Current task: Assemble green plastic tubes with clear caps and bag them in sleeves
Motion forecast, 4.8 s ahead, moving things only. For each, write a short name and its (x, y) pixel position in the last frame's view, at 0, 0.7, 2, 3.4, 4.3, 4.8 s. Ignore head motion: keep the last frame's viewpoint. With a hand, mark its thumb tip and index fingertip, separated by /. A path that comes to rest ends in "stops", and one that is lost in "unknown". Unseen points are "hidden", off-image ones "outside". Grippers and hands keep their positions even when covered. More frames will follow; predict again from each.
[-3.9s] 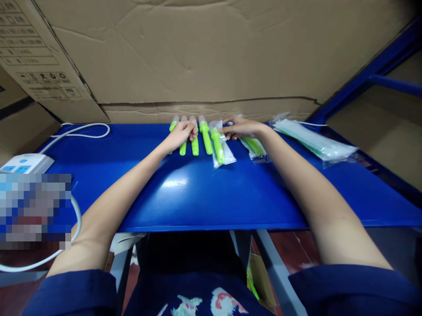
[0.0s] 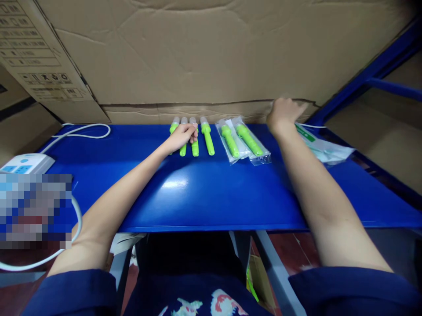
clear sleeve with white insert: hidden (198, 129) (207, 113) (228, 99) (217, 112) (218, 110)
left hand: (200, 122)/(195, 137) (188, 115)/(188, 118) (175, 125)/(174, 114) (200, 125)/(196, 123) (193, 107)/(219, 124) (192, 112)/(215, 119)

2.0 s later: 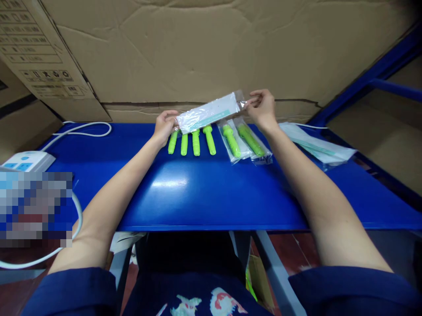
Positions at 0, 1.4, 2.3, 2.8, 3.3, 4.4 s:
clear sleeve with white insert: (210, 112) (231, 97) (220, 110) (222, 108) (203, 103) (162, 102)
left hand: (176, 124)/(176, 113) (202, 124)/(198, 122) (195, 105)/(221, 123) (194, 111)/(217, 118) (200, 109)/(215, 111) (178, 110)/(181, 101)
right hand: (248, 107)/(248, 95) (214, 98)/(213, 97) (215, 93)/(201, 108) (213, 106)/(197, 109) (217, 94)/(199, 119) (204, 140)/(216, 144)

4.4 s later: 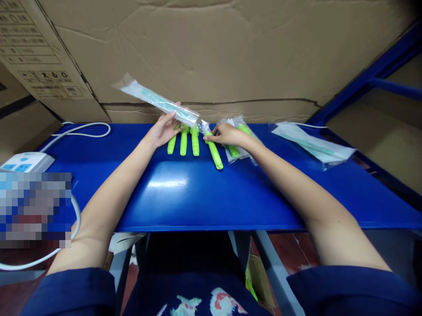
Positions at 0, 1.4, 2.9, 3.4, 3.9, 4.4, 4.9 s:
clear sleeve with white insert: (160, 103) (170, 114) (171, 116) (175, 118) (175, 118) (175, 118) (185, 124)
green tube with clear cap: (212, 145) (224, 94) (188, 117) (180, 118) (177, 119) (177, 119) (186, 124)
left hand: (177, 110)/(180, 101) (185, 122)/(186, 106) (184, 119)/(186, 114) (191, 121)/(192, 118) (193, 124)/(195, 119) (192, 123)/(195, 117) (202, 138)/(203, 131)
right hand: (203, 140)/(215, 144) (230, 81)/(233, 83) (213, 122)/(216, 113) (204, 126)/(214, 118) (204, 130)/(212, 121) (208, 111)/(211, 115) (204, 143)/(207, 141)

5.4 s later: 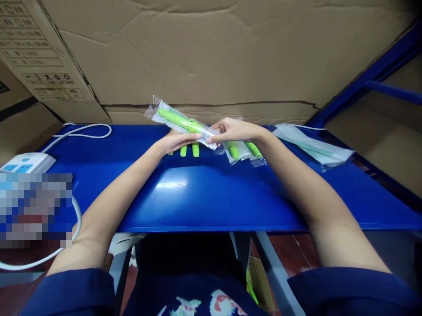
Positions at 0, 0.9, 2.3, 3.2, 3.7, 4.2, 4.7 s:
clear sleeve with white insert: (185, 124) (183, 115) (181, 110) (189, 114) (194, 115) stops
green tube with clear cap: (187, 124) (183, 115) (183, 112) (189, 115) (194, 116) stops
left hand: (203, 136)/(202, 128) (194, 121)/(191, 119) (203, 128)/(196, 122) (205, 135)/(198, 124) (207, 129)/(198, 143) (212, 135)/(196, 148) (214, 135)/(197, 146)
right hand: (204, 146)/(210, 143) (214, 138)/(205, 122) (201, 133)/(208, 130) (204, 129)/(211, 146) (208, 130)/(217, 142) (206, 132)/(217, 146) (208, 129)/(221, 143)

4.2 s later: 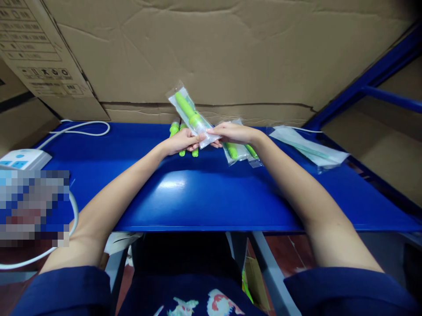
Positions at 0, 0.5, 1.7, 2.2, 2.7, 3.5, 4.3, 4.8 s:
clear sleeve with white insert: (192, 115) (192, 114) (194, 108) (189, 110) (204, 102) (238, 129) (239, 100) (214, 134)
green tube with clear cap: (193, 116) (193, 115) (195, 109) (191, 110) (210, 104) (240, 128) (237, 98) (214, 130)
left hand: (211, 135)/(195, 148) (213, 135)/(196, 146) (213, 131)/(195, 146) (211, 134)/(195, 146) (230, 148)/(219, 153) (216, 216)/(210, 218) (214, 219)/(209, 222) (214, 219)/(209, 222)
right hand: (205, 131)/(216, 146) (207, 129)/(220, 143) (209, 128)/(222, 142) (201, 130)/(211, 141) (226, 138)/(224, 137) (249, 139)/(257, 142) (248, 64)/(257, 70) (210, 105)/(214, 112)

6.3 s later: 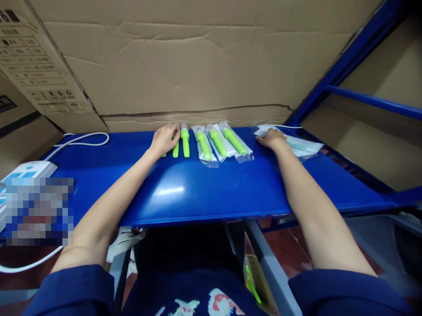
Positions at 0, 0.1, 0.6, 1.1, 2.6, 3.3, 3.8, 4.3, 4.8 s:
clear sleeve with white insert: (293, 143) (293, 142) (290, 138) (203, 125) (159, 149) (159, 153) (162, 154) (161, 151) (160, 158)
green tube with clear cap: (185, 140) (185, 140) (185, 140) (185, 140) (190, 148) (201, 127) (210, 128) (210, 129) (212, 133)
left hand: (177, 133)/(179, 135) (173, 133)/(174, 134) (168, 135)/(169, 138) (167, 135)/(167, 125) (173, 153)/(171, 139) (178, 157)/(176, 142) (180, 161)/(182, 143) (180, 157)/(184, 136) (185, 160)/(184, 147)
right hand: (257, 136)/(268, 132) (256, 137)/(264, 137) (266, 125)/(268, 124) (209, 135)/(197, 132) (189, 161)/(191, 148) (196, 147)/(200, 133) (201, 151)/(205, 134) (204, 136)/(207, 132) (205, 138)/(212, 127)

